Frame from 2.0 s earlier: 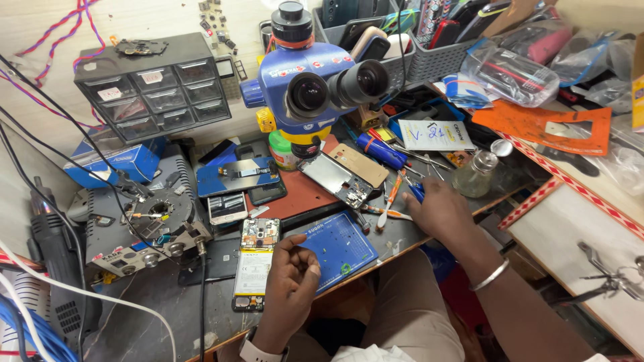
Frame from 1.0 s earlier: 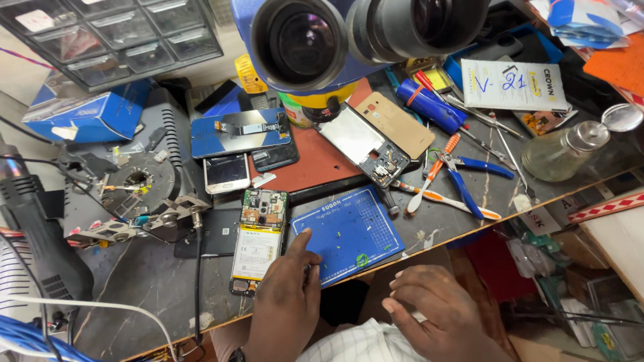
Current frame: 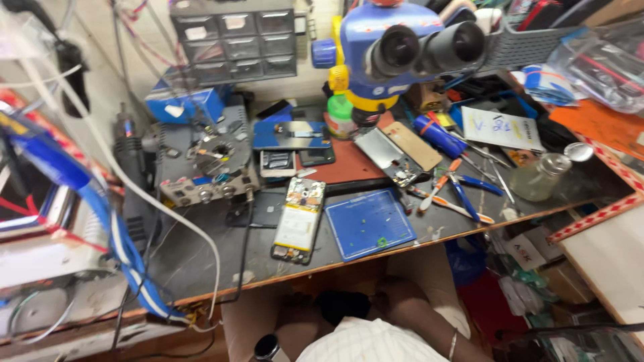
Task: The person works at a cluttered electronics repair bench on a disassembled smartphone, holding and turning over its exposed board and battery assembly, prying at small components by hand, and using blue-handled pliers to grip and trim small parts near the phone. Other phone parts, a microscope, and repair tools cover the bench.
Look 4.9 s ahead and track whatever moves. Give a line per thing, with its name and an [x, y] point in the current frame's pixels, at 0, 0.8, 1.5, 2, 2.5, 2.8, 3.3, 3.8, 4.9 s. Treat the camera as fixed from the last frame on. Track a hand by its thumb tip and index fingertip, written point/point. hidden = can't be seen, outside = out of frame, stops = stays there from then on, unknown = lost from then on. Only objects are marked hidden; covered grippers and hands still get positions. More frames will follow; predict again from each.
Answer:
thin tape roll: [40, 313] [40, 313] [40, 313] [30, 304] [125, 337] [298, 312] [344, 299] [344, 317] [194, 248]
left hand: [310, 328]/[308, 320] [313, 320]/[307, 315] [300, 326]/[287, 331] [71, 315]/[51, 309] outside [267, 324]/[274, 328] [341, 302]/[340, 300] [343, 314]/[342, 317] [228, 256]/[225, 251]

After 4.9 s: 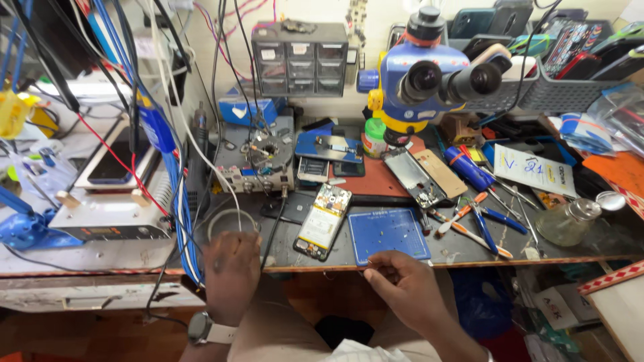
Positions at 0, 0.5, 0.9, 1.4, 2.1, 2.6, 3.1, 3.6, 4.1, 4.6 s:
opened smartphone with yellow-edged battery: [323, 221] [323, 222] [320, 222] [330, 261] [354, 278] [351, 274] [354, 279] [352, 295] stops
thin tape roll: [232, 230] [236, 236] [236, 256] stops
left hand: [258, 243]/[256, 238] [251, 240]/[241, 231] [281, 250]/[270, 241] [324, 263]/[332, 249] [355, 284]/[351, 276] [351, 283]/[347, 278] [349, 285]/[344, 280] [339, 287]/[335, 278] [341, 290]/[336, 281] [343, 291]/[336, 281]
right hand: [370, 273]/[373, 261] [320, 232]/[350, 193] [330, 221]/[358, 191] [357, 266]/[374, 230] [367, 287]/[365, 279] [359, 287]/[357, 275] [364, 286]/[368, 284] [391, 297]/[396, 292] [384, 298]/[387, 293] [383, 299]/[388, 292]

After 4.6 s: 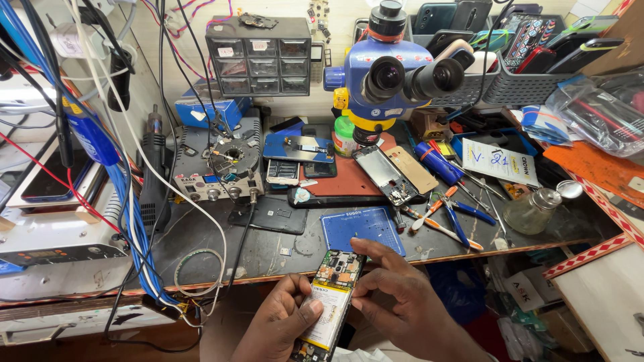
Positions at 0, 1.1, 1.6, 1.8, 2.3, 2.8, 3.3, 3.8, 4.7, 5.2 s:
opened smartphone with yellow-edged battery: [328, 307] [324, 301] [318, 298] [318, 297] [321, 292] [307, 275] [313, 282] [400, 355] [345, 290] [308, 270]
left hand: [315, 299]/[309, 289] [310, 301]/[304, 284] [313, 304]/[296, 276] [313, 300]/[276, 256] [312, 299]/[297, 270] [301, 274]/[299, 252] [308, 285]/[308, 255] [377, 351]/[393, 325] [300, 301]/[321, 268] [317, 286]/[302, 251]
right hand: [356, 306]/[361, 298] [357, 292]/[367, 278] [352, 287]/[356, 281] [351, 291]/[349, 282] [337, 311]/[336, 287] [384, 308]/[386, 297] outside outside/[423, 341] [393, 305]/[397, 294] [340, 298]/[342, 285]

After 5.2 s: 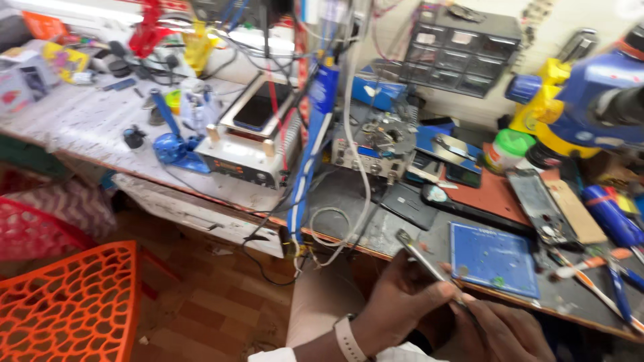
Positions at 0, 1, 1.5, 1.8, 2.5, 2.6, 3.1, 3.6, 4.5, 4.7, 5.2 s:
opened smartphone with yellow-edged battery: [433, 269] [391, 247] [416, 229] [415, 232] [420, 234] [422, 232] [427, 232] [433, 229] [444, 229] stops
small silver blade: [453, 191] [453, 191] [453, 191] [453, 191] [453, 191] [453, 191] hidden hidden [477, 247] [467, 250] [460, 252]
left hand: [442, 288]/[428, 248] [387, 251]/[395, 230] [413, 234]/[419, 212] [413, 238]/[416, 214] [417, 235]/[418, 213] [420, 234]/[420, 211] [423, 236]/[423, 207] [427, 231]/[427, 205] [441, 243]/[432, 207] [443, 244]/[433, 207] [445, 249]/[441, 215]
right hand: [458, 309]/[469, 298] [499, 325]/[527, 318] [539, 332]/[565, 315] [516, 331]/[566, 318] [528, 331]/[570, 317] [541, 323]/[566, 309] [437, 208]/[445, 195] [439, 196]/[450, 192] [479, 261]/[480, 248] [474, 263]/[473, 249] [469, 264]/[467, 253]

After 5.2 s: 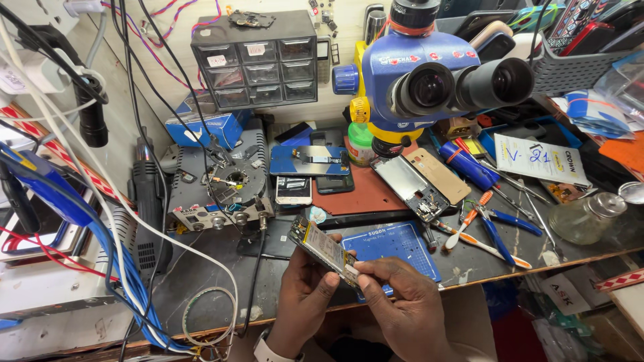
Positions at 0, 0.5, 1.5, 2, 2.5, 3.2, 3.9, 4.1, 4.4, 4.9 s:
opened smartphone with yellow-edged battery: [328, 252] [327, 252] [328, 252] [327, 253] [327, 253] [328, 251] [336, 249] [344, 258] [341, 254] [341, 252]
small silver blade: [351, 269] [350, 269] [349, 270] [350, 271] [349, 271] [351, 255] [352, 253] [351, 252] [355, 253] [357, 253]
left hand: [336, 276]/[323, 233] [337, 276]/[321, 231] [335, 275]/[320, 231] [334, 275]/[321, 231] [334, 276]/[320, 231] [338, 275]/[325, 234] [348, 273]/[326, 226] stops
right hand: [363, 280]/[357, 268] [361, 280]/[357, 269] [360, 281]/[355, 269] [360, 282]/[356, 268] [359, 282]/[355, 269] [356, 274]/[353, 265] [356, 269]/[356, 266] stops

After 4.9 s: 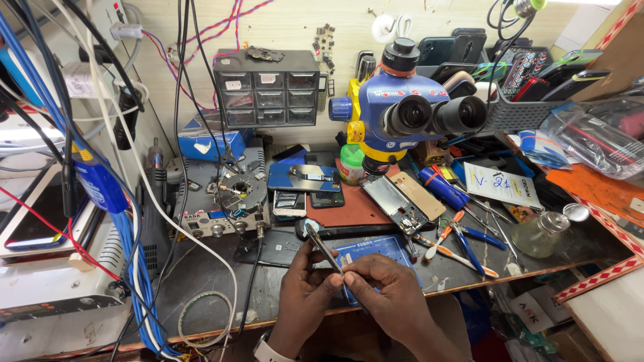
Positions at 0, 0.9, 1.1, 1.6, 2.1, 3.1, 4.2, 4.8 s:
small silver blade: [347, 260] [359, 272] [353, 276] [355, 282] [353, 283] stops
left hand: [338, 276]/[318, 236] [329, 271]/[325, 242] [333, 279]/[321, 243] [334, 285]/[322, 244] stops
right hand: [347, 276]/[344, 271] [364, 284]/[364, 270] [364, 289]/[364, 277] [366, 292]/[365, 282] [364, 294]/[363, 283] [365, 297]/[364, 287] [363, 297]/[361, 286] [360, 297]/[357, 285]

